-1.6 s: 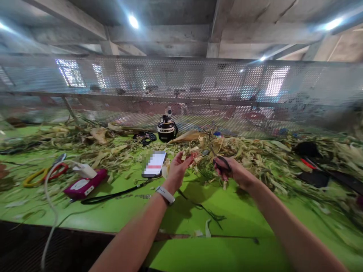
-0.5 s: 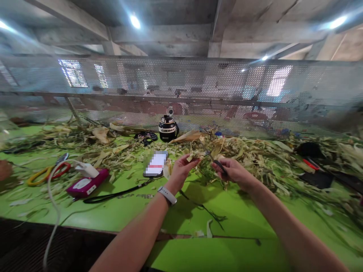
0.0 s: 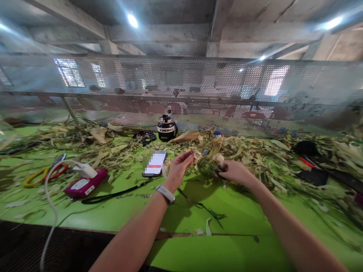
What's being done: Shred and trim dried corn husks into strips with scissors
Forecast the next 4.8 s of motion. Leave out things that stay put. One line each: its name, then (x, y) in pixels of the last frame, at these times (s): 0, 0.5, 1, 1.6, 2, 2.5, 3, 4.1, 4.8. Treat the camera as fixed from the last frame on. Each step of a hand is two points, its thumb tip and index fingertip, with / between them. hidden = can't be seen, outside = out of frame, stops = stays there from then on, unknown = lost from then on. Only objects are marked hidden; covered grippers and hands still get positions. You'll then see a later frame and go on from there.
black-handled scissors: (217, 171) (215, 177) stops
small corn husk strip: (196, 157) (199, 160) (201, 160) (205, 164) (206, 166) (206, 165) (206, 169) (206, 163) (207, 163)
left hand: (196, 157)/(193, 154) (200, 161)/(199, 161) (202, 162)/(202, 163) (209, 170)/(206, 172) (209, 174)/(204, 177) (204, 164)/(203, 165) (206, 167)/(205, 170) (206, 164)/(204, 167) (209, 170)/(204, 169)
right hand: (215, 174)/(222, 173) (219, 178)/(220, 176) (219, 173)/(217, 173) (210, 166)/(205, 163) (213, 166)/(209, 166) (212, 165)/(208, 164) (211, 168)/(208, 170) (212, 163)/(211, 166) (211, 163)/(212, 167)

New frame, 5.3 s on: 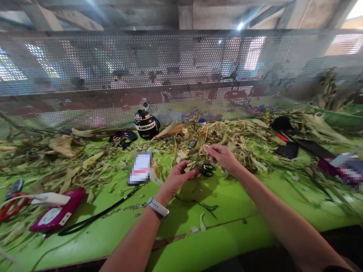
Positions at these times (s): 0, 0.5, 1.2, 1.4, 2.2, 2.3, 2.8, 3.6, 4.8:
black-handled scissors: (205, 170) (205, 170) (204, 172) (206, 173) (199, 161) (198, 161) (198, 163) (201, 162) (200, 181)
small corn husk strip: (196, 161) (184, 162) (185, 159) (185, 159) (181, 153) (181, 153) (182, 157) (182, 158) (181, 154)
left hand: (200, 172)/(194, 166) (185, 160)/(183, 158) (186, 161)/(183, 159) (184, 161)/(180, 158) (180, 156)/(178, 154) (179, 156)/(178, 154) (180, 156)/(177, 155) (179, 156)/(177, 155) (179, 157)/(174, 156)
right hand: (205, 148)/(209, 157) (208, 197)/(210, 191) (210, 175)/(208, 171) (211, 177)/(211, 174) (196, 166)/(199, 169) (195, 167)/(199, 170) (194, 167)/(199, 170) (194, 163)/(203, 167) (200, 185)/(202, 181)

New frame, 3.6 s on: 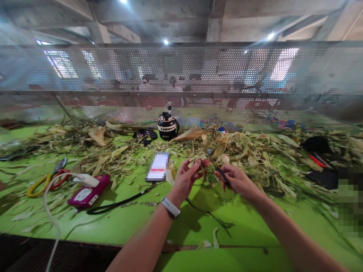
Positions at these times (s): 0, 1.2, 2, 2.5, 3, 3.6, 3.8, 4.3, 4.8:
black-handled scissors: (221, 173) (214, 192) (213, 196) stops
long dried corn husk leaf: hidden hidden hidden hidden (238, 158) (232, 151) (218, 163) (226, 163) (235, 161)
left hand: (199, 163)/(196, 161) (199, 164)/(193, 161) (204, 168)/(202, 163) (200, 166)/(199, 165) (202, 168)/(202, 167) (201, 164)/(203, 162) (215, 178)/(213, 171) (213, 174)/(210, 164) (206, 168)/(204, 155)
right hand: (213, 173)/(221, 178) (215, 197)/(217, 193) (226, 184)/(233, 187) (232, 159)/(221, 161) (245, 145)/(248, 144) (235, 144)/(236, 147) (218, 162)/(221, 167) (233, 157)/(235, 163) (242, 153)/(245, 158)

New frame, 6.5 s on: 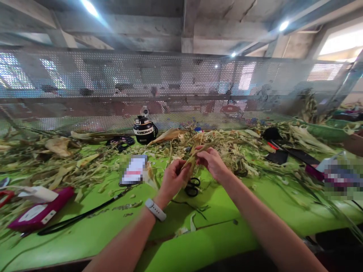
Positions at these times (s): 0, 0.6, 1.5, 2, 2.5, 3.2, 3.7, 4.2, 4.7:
long dried corn husk leaf: (193, 158) (193, 157) (188, 158) (188, 155) (199, 162) (205, 163) (190, 152) (190, 153) (189, 160)
left hand: (191, 167)/(190, 168) (191, 167)/(189, 165) (193, 167)/(192, 164) (189, 164)/(184, 168) (202, 173)/(198, 175) (203, 174)/(201, 179) (197, 170)/(193, 167) (195, 169)/(195, 169) (192, 169)/(189, 171)
right hand: (197, 156)/(197, 151) (201, 157)/(200, 157) (191, 157)/(190, 158) (183, 161)/(185, 164) (209, 144)/(209, 151) (222, 139)/(218, 143) (191, 155)/(196, 156) (191, 155)/(195, 161) (188, 161)/(196, 166)

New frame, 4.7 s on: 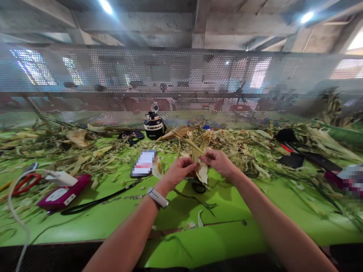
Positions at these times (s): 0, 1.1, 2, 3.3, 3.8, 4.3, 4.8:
long dried corn husk leaf: (198, 156) (195, 159) (194, 160) (190, 157) (193, 160) (191, 162) (269, 140)
left hand: (201, 166)/(197, 168) (199, 169)/(198, 171) (193, 167)/(193, 171) (189, 168)/(191, 168) (190, 168)/(190, 171) (184, 163)/(185, 164) (155, 149)/(157, 152)
right hand: (198, 158)/(205, 163) (198, 168)/(203, 171) (200, 167)/(202, 170) (197, 168)/(196, 166) (198, 167)/(198, 168) (200, 160)/(199, 160) (255, 136)/(255, 139)

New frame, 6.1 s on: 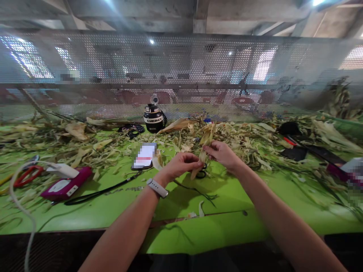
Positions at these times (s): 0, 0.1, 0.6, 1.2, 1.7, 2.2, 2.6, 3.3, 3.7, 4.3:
long dried corn husk leaf: (204, 153) (203, 154) (199, 159) (199, 160) (199, 160) (198, 161) (197, 162) (196, 161) (195, 158) (196, 155)
left hand: (203, 164)/(202, 164) (203, 164)/(201, 164) (202, 161)/(200, 163) (201, 162)/(198, 164) (201, 162)/(197, 165) (200, 165)/(195, 168) (199, 165)/(196, 169) (197, 164)/(193, 167) (194, 162)/(192, 165) (196, 158)/(195, 161)
right hand: (201, 147)/(207, 152) (201, 148)/(206, 153) (196, 154)/(203, 158) (198, 153)/(203, 158) (198, 161)/(204, 165) (198, 167)/(201, 170) (197, 166)/(202, 170) (198, 166)/(203, 170) (199, 163)/(200, 167) (198, 158)/(203, 163)

